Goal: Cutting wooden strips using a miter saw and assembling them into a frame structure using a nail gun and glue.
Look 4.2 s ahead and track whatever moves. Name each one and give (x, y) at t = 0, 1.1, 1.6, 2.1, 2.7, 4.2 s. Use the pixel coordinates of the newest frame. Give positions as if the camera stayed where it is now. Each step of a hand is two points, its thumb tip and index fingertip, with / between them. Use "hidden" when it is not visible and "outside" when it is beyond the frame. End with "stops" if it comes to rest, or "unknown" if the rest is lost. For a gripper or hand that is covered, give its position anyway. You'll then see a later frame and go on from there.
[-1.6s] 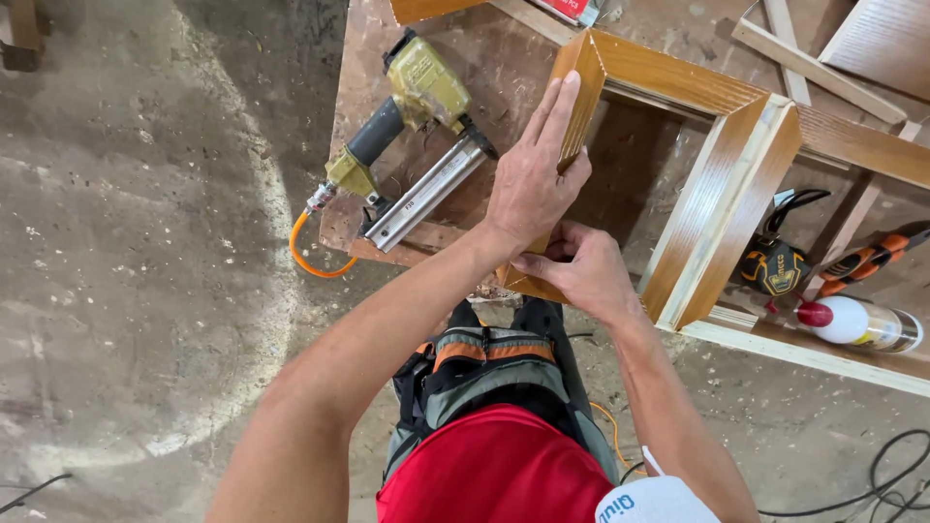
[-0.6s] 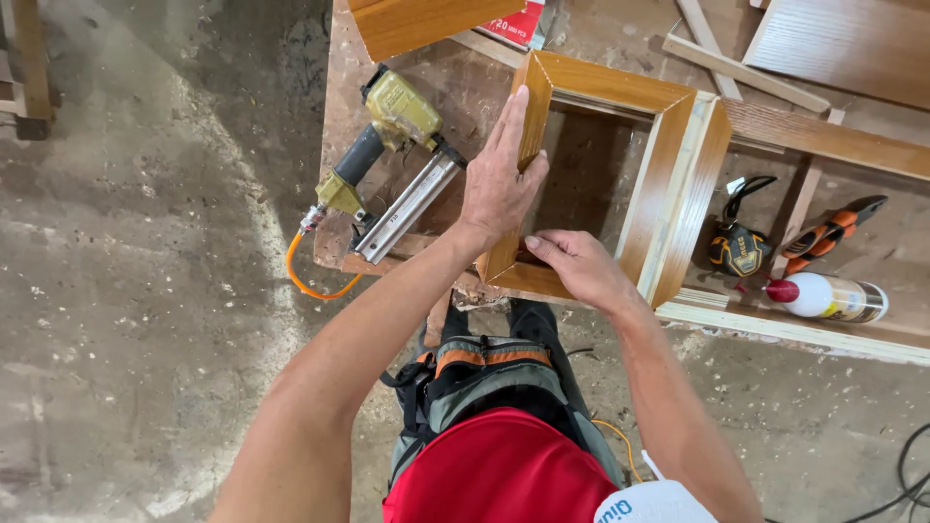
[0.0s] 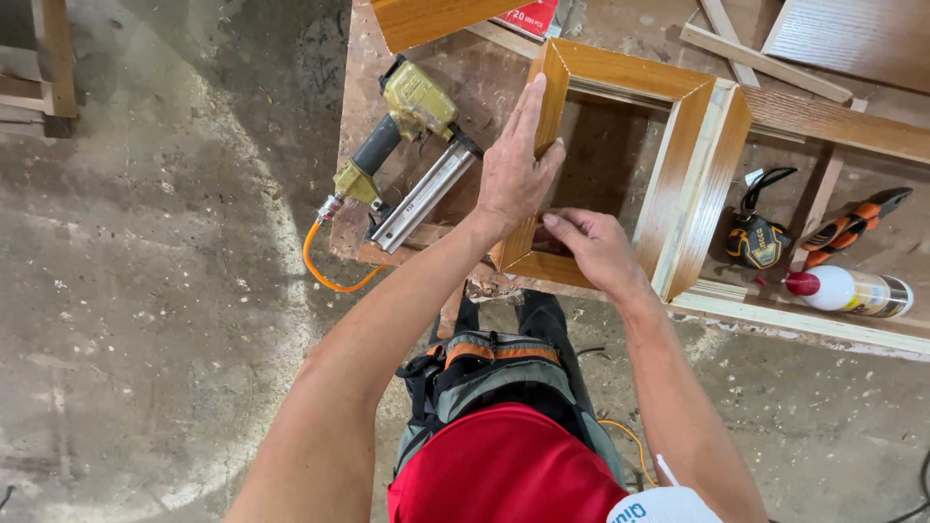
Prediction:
short mitered wooden strip: (542, 134) (544, 143) (540, 126) (540, 125) (540, 142) (920, 428)
left hand: (557, 145)/(534, 73) (561, 151)/(540, 69) (554, 139)/(529, 54) (553, 138)/(532, 52) (554, 150)/(535, 68) (884, 469)/outside
right hand: (546, 223)/(537, 223) (553, 210)/(556, 208) (520, 221)/(534, 219) (518, 219)/(535, 224) (543, 223)/(534, 224) (806, 481)/(797, 455)

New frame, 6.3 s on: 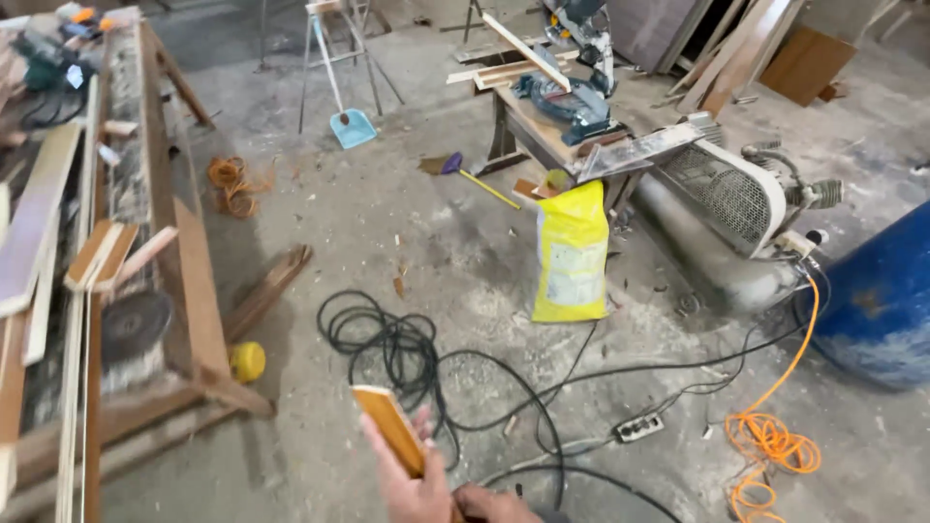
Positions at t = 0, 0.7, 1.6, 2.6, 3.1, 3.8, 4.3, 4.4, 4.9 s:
short mitered wooden strip: (392, 431) (451, 138) (525, 105) (562, 105) stops
long wooden strip: (526, 51) (526, 51) (526, 51) (515, 23) (517, 7) (531, 36) (533, 43) (533, 44) (559, 80)
left hand: (429, 448)/(363, 425) (474, 117)/(447, 91) (519, 30)/(516, 28) (537, 31)/(548, 20) (539, 15)/(551, 4) (540, 24)/(545, 21) (538, 34)/(540, 33) (538, 35)/(542, 33) (534, 47)/(538, 46)
right hand: (468, 494)/(457, 490) (473, 163)/(470, 162) (518, 84)/(532, 95) (556, 84)/(569, 80) (565, 53)/(571, 52) stops

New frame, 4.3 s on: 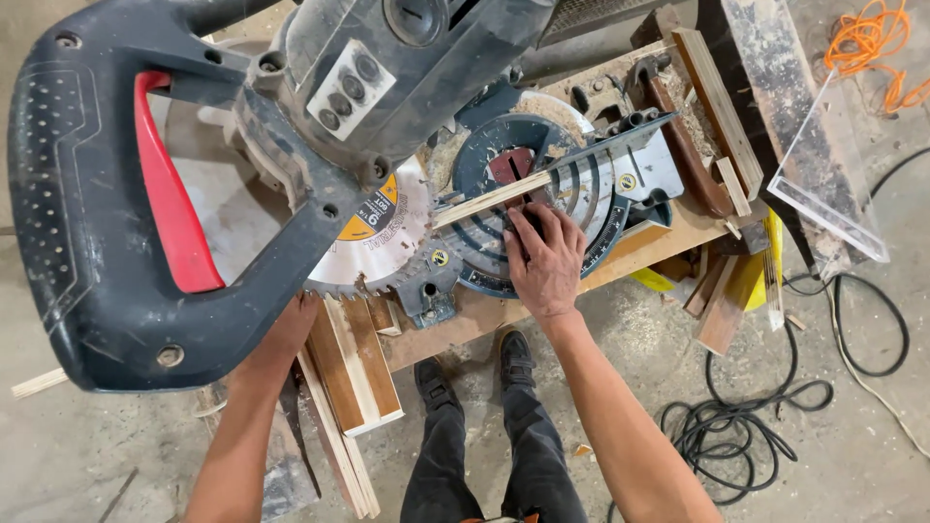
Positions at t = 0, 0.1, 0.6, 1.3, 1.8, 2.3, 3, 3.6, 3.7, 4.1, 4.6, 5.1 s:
long wooden strip: (298, 285) (300, 286) (436, 220) (175, 375) (299, 292) (247, 311) stops
miter saw: (334, 145) (334, 145) (334, 145) (334, 145) (375, 125) (456, 185) (455, 189) (449, 186) (449, 187) (445, 186) stops
left hand: (313, 285)/(302, 273) (315, 283)/(306, 269) (321, 286)/(303, 269) (285, 253)/(200, 250) (318, 256)/(250, 238) (349, 281)/(311, 246) (346, 276)/(322, 255) (348, 276)/(322, 262) (349, 279)/(322, 263) (349, 284)/(330, 270) stops
right hand: (510, 235)/(513, 212) (509, 236)/(513, 213) (512, 237)/(517, 216) (123, 436)/(54, 381) (82, 231)/(76, 72) (410, 407)/(427, 317) (495, 429)/(504, 339) (501, 422)/(515, 339) (501, 418)/(519, 341) (499, 423)/(506, 339) (492, 427)/(501, 339) (491, 424)/(502, 338)

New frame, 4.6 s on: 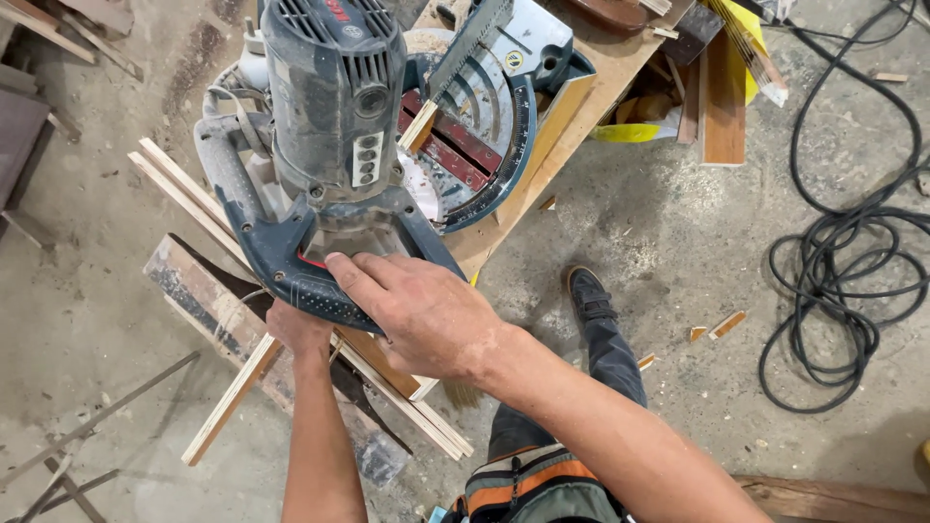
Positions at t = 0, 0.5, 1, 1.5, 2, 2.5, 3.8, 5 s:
miter saw: (341, 167) (348, 164) (356, 162) (343, 167) (338, 166) (352, 166) (388, 160) (339, 169)
left hand: (325, 281)/(310, 283) (328, 283)/(313, 284) (331, 275)/(313, 282) (316, 279)/(304, 279) (308, 275)/(296, 275) (314, 279)/(301, 279) (329, 266)/(295, 263) (312, 275)/(302, 280)
right hand: (390, 328)/(334, 255) (393, 326)/(342, 254) (405, 315)/(359, 250) (377, 320)/(336, 253) (370, 322)/(331, 252) (393, 318)/(347, 249) (458, 282)/(416, 221) (364, 325)/(311, 248)

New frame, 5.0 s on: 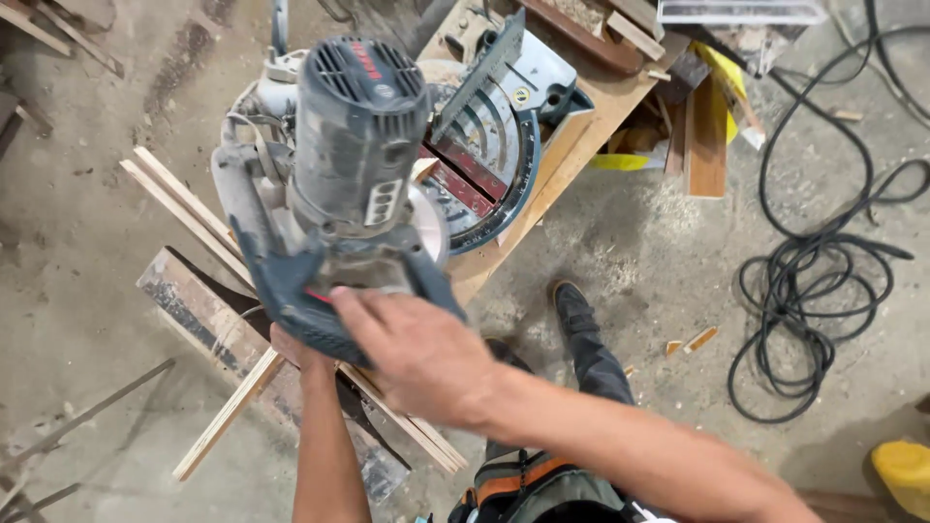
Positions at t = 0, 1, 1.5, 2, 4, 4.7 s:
long wooden strip: (276, 356) (360, 296) hidden hidden outside hidden
miter saw: (360, 203) (203, 218) (374, 91) (374, 91) hidden hidden
left hand: (315, 295)/(304, 299) (379, 275)/(373, 249) unknown
right hand: (389, 358)/(343, 287) (58, 350)/(31, 313) unknown

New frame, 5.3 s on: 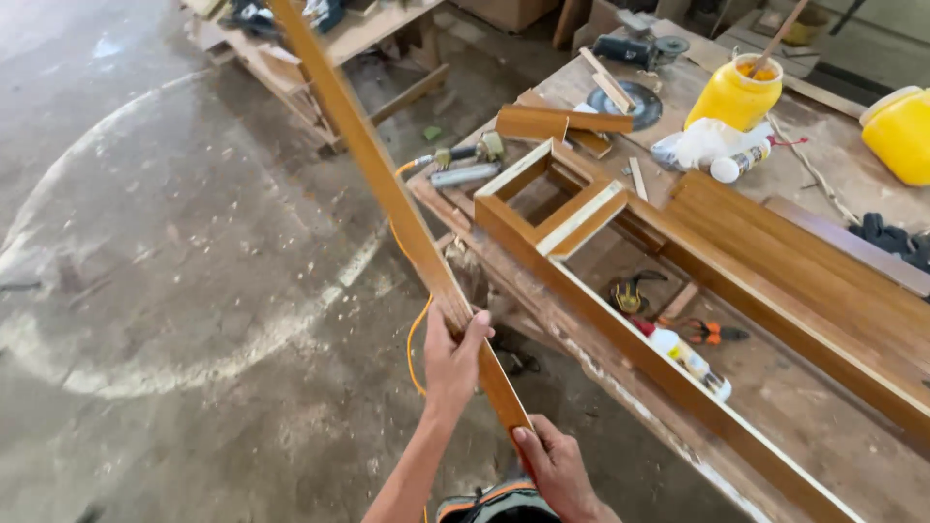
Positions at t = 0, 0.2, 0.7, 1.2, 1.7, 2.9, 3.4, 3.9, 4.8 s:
long wooden strip: (414, 240) (488, 168) (553, 97) (539, 135) (531, 142) (524, 150) (525, 145) (536, 132) (545, 124)
left hand: (482, 313)/(466, 302) (508, 196)/(486, 174) (561, 113)/(555, 80) (570, 122)/(570, 93) (565, 129)/(561, 103) (565, 135)/(558, 108) (564, 129)/(558, 102) (559, 115)/(561, 107) (530, 143)/(530, 117)
right hand: (520, 426)/(515, 433) (488, 340)/(484, 331) (500, 182)/(502, 180) (500, 159)/(506, 162) (496, 158)/(505, 163) (489, 167)/(497, 175) stops

